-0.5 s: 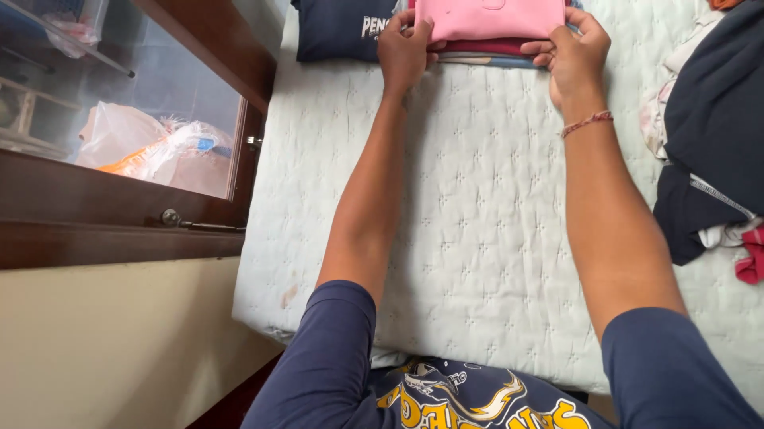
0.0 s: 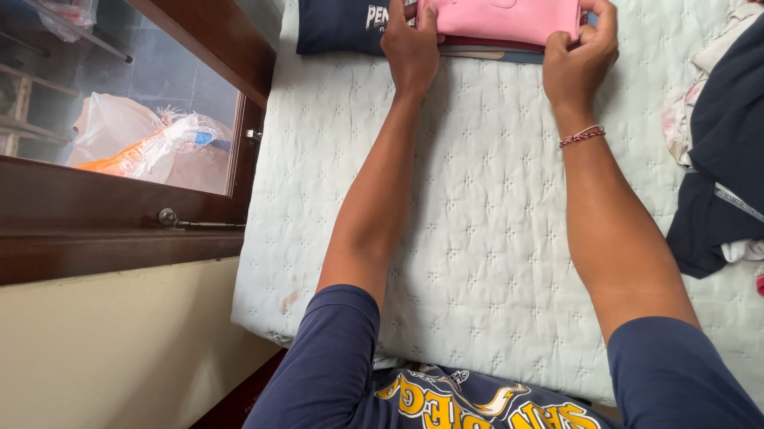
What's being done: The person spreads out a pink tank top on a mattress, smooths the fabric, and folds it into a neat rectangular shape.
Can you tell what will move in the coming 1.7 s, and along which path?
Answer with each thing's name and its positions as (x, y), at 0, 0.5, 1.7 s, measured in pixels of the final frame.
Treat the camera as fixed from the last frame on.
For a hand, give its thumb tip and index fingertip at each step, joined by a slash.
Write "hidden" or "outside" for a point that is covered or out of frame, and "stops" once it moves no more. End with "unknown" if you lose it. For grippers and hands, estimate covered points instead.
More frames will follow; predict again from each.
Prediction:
folded pink tank top: (501, 15) (498, 13) outside
left hand: (428, 7)/outside (496, 38)/outside (493, 29)/outside
right hand: (571, 41)/(575, 17) (500, 36)/outside (504, 47)/outside

